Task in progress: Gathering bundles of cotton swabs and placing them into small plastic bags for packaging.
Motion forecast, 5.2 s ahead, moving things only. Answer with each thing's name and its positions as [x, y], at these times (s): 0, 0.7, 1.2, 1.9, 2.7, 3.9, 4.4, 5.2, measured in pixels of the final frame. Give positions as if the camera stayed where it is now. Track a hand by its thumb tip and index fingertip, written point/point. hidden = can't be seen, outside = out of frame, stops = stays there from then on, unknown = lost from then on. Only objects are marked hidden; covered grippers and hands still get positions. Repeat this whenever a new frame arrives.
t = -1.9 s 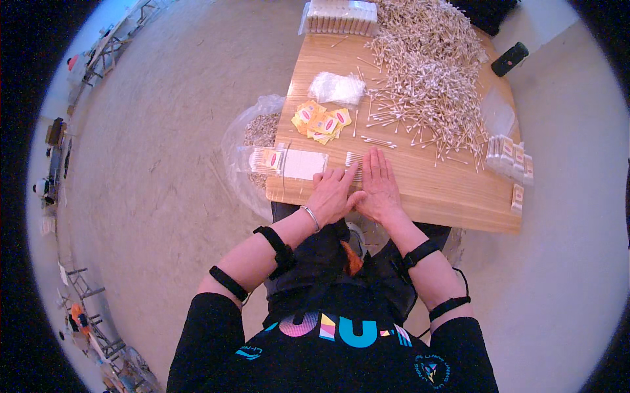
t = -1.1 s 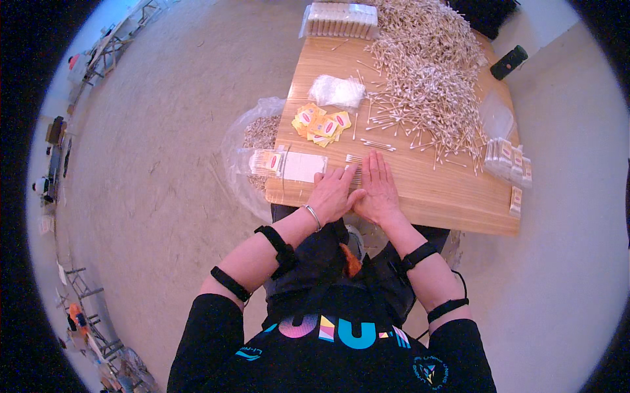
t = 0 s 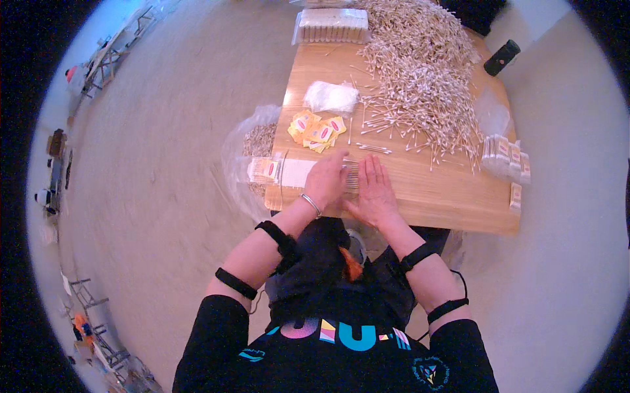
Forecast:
bundle of cotton swabs: [352, 175] [346, 180] [313, 174] [299, 174] [281, 169] hidden hidden hidden
left hand: [347, 171]/[344, 156] [335, 163]/[339, 152] [302, 157]/[308, 149] [257, 161]/[248, 146] [258, 156]/[270, 151] [259, 158]/[248, 149] [358, 164]/[357, 142] [361, 177]/[365, 166]
right hand: [345, 200]/[365, 160] [339, 195]/[360, 164] [307, 192]/[324, 162] [294, 193]/[316, 160] [276, 181]/[296, 149] [349, 149]/[352, 129] [367, 179]/[368, 171] [371, 178]/[371, 174]

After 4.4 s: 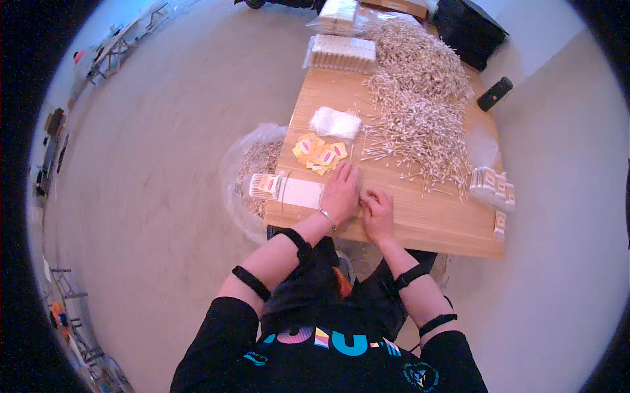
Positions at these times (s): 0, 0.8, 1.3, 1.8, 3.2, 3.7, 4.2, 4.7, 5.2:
left hand: [354, 188]/[355, 167] [356, 201]/[361, 190] [358, 207]/[364, 197] [357, 213]/[365, 200] [358, 201]/[366, 185] [359, 204]/[366, 195] [361, 204]/[368, 194] [368, 208]/[366, 181] [366, 206]/[364, 192]
right hand: [362, 203]/[363, 196] [365, 203]/[366, 198] [359, 130]/[357, 120] [351, 113]/[366, 114] [405, 185]/[406, 174] [401, 188]/[402, 184] [389, 183]/[389, 180] [384, 196]/[382, 186] [378, 187]/[381, 186]

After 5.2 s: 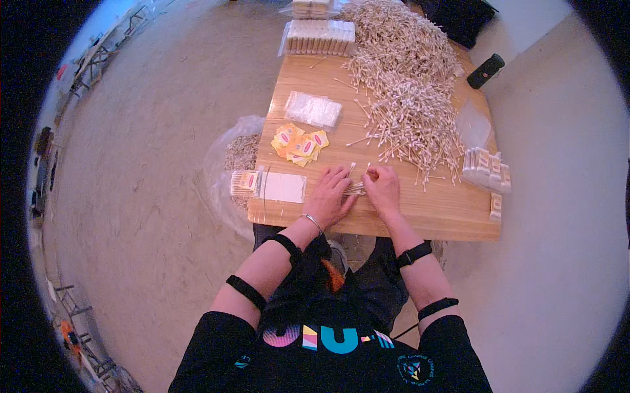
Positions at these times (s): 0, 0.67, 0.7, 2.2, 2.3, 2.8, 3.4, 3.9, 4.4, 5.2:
bundle of cotton swabs: [355, 188] [352, 186] [353, 186] [341, 185] [342, 185] [338, 189] [351, 184] [342, 182] [350, 189] [345, 189]
left hand: [354, 195]/[351, 181] [350, 194]/[348, 170] [349, 194]/[348, 169] [324, 170]/[327, 158] [325, 170]/[328, 158] [322, 169]/[324, 158] [332, 170]/[334, 158] [326, 160]/[328, 149] [332, 171]/[333, 160] [327, 165]/[328, 153]
right hand: [366, 175]/[369, 173] [363, 177]/[359, 172] [365, 177]/[361, 170] [343, 198]/[355, 170] [344, 195]/[361, 168] [332, 214]/[344, 181] [363, 187]/[377, 164] [353, 177]/[353, 159] [369, 176]/[370, 162] [376, 169]/[374, 158]

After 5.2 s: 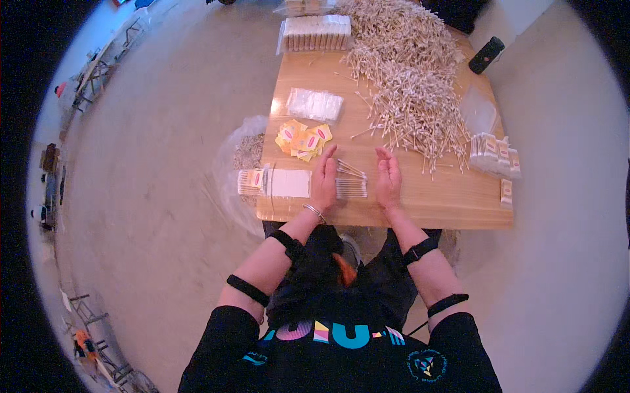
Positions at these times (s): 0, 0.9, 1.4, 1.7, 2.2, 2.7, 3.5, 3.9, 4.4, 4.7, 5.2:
left hand: [331, 159]/[333, 147] [328, 165]/[333, 154] [355, 176]/[357, 164] [357, 173]/[360, 170] [347, 168]/[347, 168] [350, 171]/[351, 170] [353, 173]/[355, 170] [353, 179]/[354, 179] [353, 197]/[351, 166] [347, 182]/[335, 161] [323, 166]/[329, 155]
right hand: [381, 159]/[379, 149] [359, 178]/[360, 175] [379, 166]/[377, 162] [359, 166]/[356, 162] [355, 174]/[354, 180] [354, 178]/[354, 187] [358, 182]/[356, 188] [357, 185]/[356, 192] [377, 173]/[377, 164] [371, 177]/[373, 160] [360, 184]/[361, 163]

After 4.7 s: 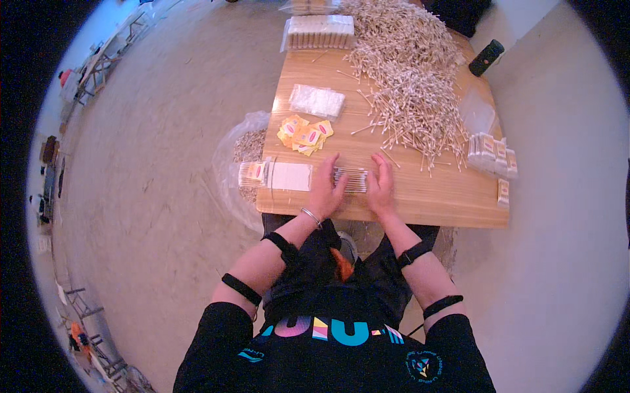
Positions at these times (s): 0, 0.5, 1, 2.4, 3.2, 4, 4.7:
bundle of cotton swabs: [351, 180] [347, 179] [350, 179] [346, 177] [338, 176] stops
left hand: [348, 177]/[337, 156] [325, 161]/[331, 151] [330, 163]/[328, 150] [332, 161]/[334, 150] [323, 152]/[332, 145] [337, 209]/[339, 182] [344, 207]/[338, 176]
right hand: [372, 172]/[374, 156] [360, 180]/[362, 159] [373, 159]/[369, 155] [338, 191]/[355, 164] [329, 194]/[350, 162] stops

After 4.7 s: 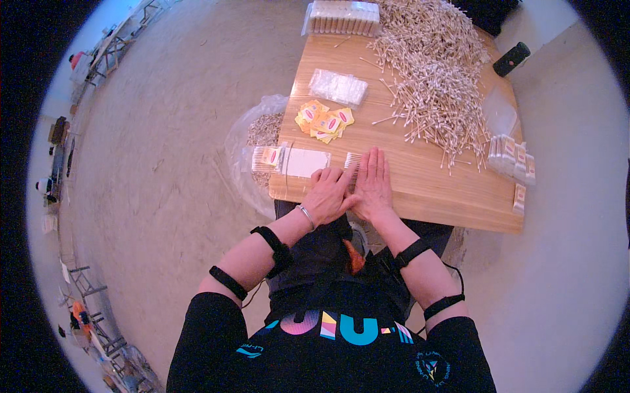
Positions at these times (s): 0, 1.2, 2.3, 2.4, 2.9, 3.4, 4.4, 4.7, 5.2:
bundle of cotton swabs: [354, 166] [356, 167] [356, 167] [357, 167] [330, 165] [315, 162] [308, 164] [308, 163] [296, 161]
left hand: [359, 199]/[355, 166] [362, 188]/[357, 160] [351, 177]/[349, 156] [353, 178]/[351, 158] [318, 148]/[321, 136] [303, 144]/[309, 134] [290, 143]/[303, 135] [298, 146]/[303, 136] [263, 147]/[260, 139]
right hand: [347, 185]/[368, 152] [350, 183]/[368, 152] [348, 185]/[368, 153] [348, 188]/[368, 155] [323, 182]/[343, 153] [306, 181]/[325, 152] [300, 181]/[319, 151] [301, 185]/[317, 153] [290, 180]/[312, 148]

